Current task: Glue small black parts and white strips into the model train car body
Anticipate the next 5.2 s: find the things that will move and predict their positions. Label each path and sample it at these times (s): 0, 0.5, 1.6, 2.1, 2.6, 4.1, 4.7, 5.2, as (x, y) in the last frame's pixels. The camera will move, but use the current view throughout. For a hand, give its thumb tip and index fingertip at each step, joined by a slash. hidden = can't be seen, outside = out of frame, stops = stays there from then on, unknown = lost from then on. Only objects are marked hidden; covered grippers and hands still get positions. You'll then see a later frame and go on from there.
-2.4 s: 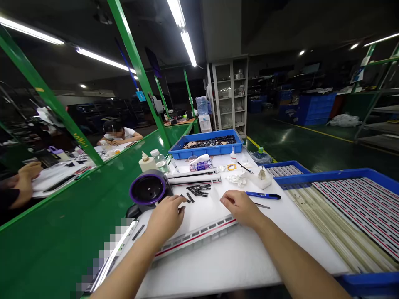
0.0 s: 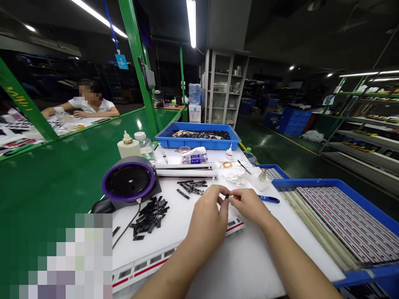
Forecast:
white model train car body with red stripe: (175, 253) (175, 253) (175, 253) (175, 253) (192, 252) (176, 275) (195, 254) (189, 244)
small black plastic part: (228, 196) (237, 195) (240, 198) (239, 187) (232, 194) (234, 199) stops
short black plastic strip: hidden hidden hidden hidden hidden (220, 224) (218, 222) (191, 215)
left hand: (226, 199)/(230, 196) (235, 198)/(228, 198) (239, 199)/(230, 200) (171, 201)/(170, 208) (227, 246)/(214, 218) (221, 251)/(220, 230) (213, 226)/(223, 221) (191, 213)/(192, 214)
right hand: (230, 199)/(229, 202) (243, 193)/(241, 193) (246, 202)/(245, 204) (244, 186)/(241, 188) (236, 197)/(233, 194) (238, 196)/(236, 201) (240, 194)/(237, 197) (238, 197)/(236, 201)

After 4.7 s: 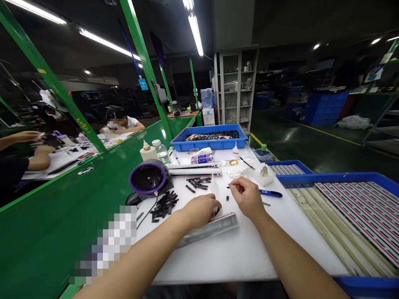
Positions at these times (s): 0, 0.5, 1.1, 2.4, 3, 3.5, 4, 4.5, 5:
white model train car body with red stripe: (193, 233) (188, 225) (181, 230) (163, 243) (165, 240) (172, 230) (174, 228) (168, 230) (167, 229)
small black plastic part: (228, 187) (227, 189) (223, 191) (213, 208) (215, 209) hidden hidden hidden hidden
short black plastic strip: (216, 212) (193, 204) hidden hidden hidden hidden hidden hidden hidden
left hand: (212, 214)/(222, 211) (192, 202)/(194, 204) (210, 224)/(213, 206) (198, 224)/(205, 208) (198, 223)/(202, 211) (207, 215)/(217, 207) (212, 213)/(222, 216) (207, 217)/(214, 214) (208, 220)/(210, 220)
right hand: (233, 186)/(230, 190) (230, 189)/(229, 192) (225, 189)/(224, 194) (220, 212)/(217, 217) (223, 213)/(215, 213) (234, 194)/(226, 190) (234, 193)/(226, 189) (233, 192)/(227, 187) (231, 191)/(229, 188)

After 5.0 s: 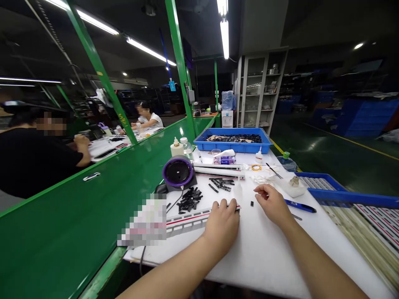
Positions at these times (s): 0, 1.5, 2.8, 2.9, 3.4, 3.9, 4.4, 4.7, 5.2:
white model train car body with red stripe: (196, 221) (202, 215) stops
translucent white glue bottle: (238, 190) (278, 178) (259, 188) (258, 188) (258, 188) stops
left hand: (234, 220)/(235, 220) (234, 207)/(237, 207) stops
right hand: (258, 195)/(255, 192) (275, 171)/(269, 178) (249, 183)/(249, 193) (249, 183)/(248, 193) (248, 182)/(248, 193) (249, 183)/(249, 194) (250, 182)/(250, 194) (251, 181)/(254, 197) (251, 182)/(255, 197)

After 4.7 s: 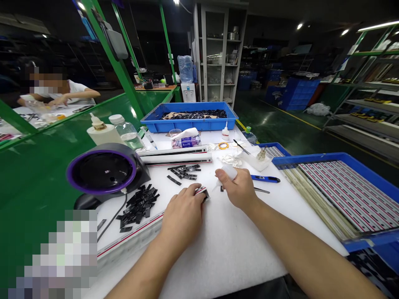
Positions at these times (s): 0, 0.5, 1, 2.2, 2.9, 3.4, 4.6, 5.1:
translucent white glue bottle: (228, 173) (229, 172) (249, 156) (221, 170) stops
thin metal applicator pin: hidden hidden hidden (265, 146) (265, 148) (247, 159) (211, 187) (211, 188)
right hand: (217, 170)/(222, 187) (218, 171)/(224, 187) (251, 144)/(240, 156) (270, 141)/(265, 146) (271, 140)/(272, 144) (257, 148)/(260, 153) (212, 175)/(218, 180) (212, 176)/(217, 180)

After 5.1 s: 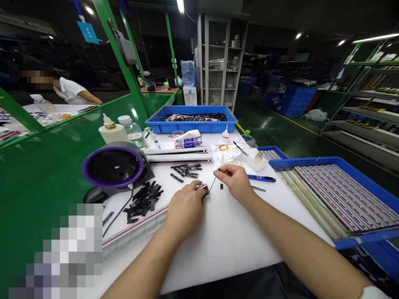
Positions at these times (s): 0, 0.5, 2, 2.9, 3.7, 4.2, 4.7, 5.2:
white model train car body with red stripe: (158, 223) (160, 222) (146, 225) (171, 223) (171, 219) (172, 218) (174, 219) (173, 215)
small black plastic part: (221, 186) (221, 186) (220, 187) (231, 166) hidden hidden hidden hidden
left hand: (204, 196)/(207, 194) (204, 195)/(208, 194) (203, 191)/(206, 191) (221, 217)/(218, 202) (101, 273)/(109, 240) (104, 270)/(113, 254) (89, 282)/(117, 254) (123, 260)/(121, 250)
right hand: (214, 173)/(218, 177) (281, 137)/(280, 142) (223, 187)/(221, 186) (233, 167)/(232, 167) (101, 272)/(96, 280) (114, 262)/(84, 273) (235, 161)/(235, 145) (219, 173)/(219, 164)

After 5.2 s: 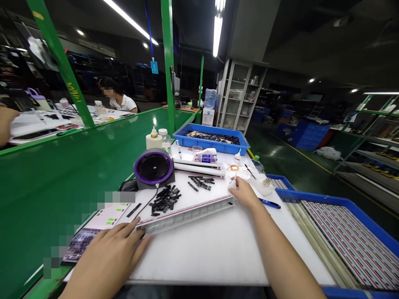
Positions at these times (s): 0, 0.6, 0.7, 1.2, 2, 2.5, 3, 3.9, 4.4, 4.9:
translucent white glue bottle: (233, 184) (172, 179) (171, 189) (173, 209) (158, 217) stops
right hand: (231, 189)/(231, 180) (177, 177)/(176, 174) (173, 187)/(170, 183) (156, 207)/(157, 214) (143, 217)/(147, 227) (142, 218)/(146, 228) (141, 218)/(145, 227) (142, 217)/(147, 230) (143, 217)/(152, 229) (144, 216)/(151, 229)

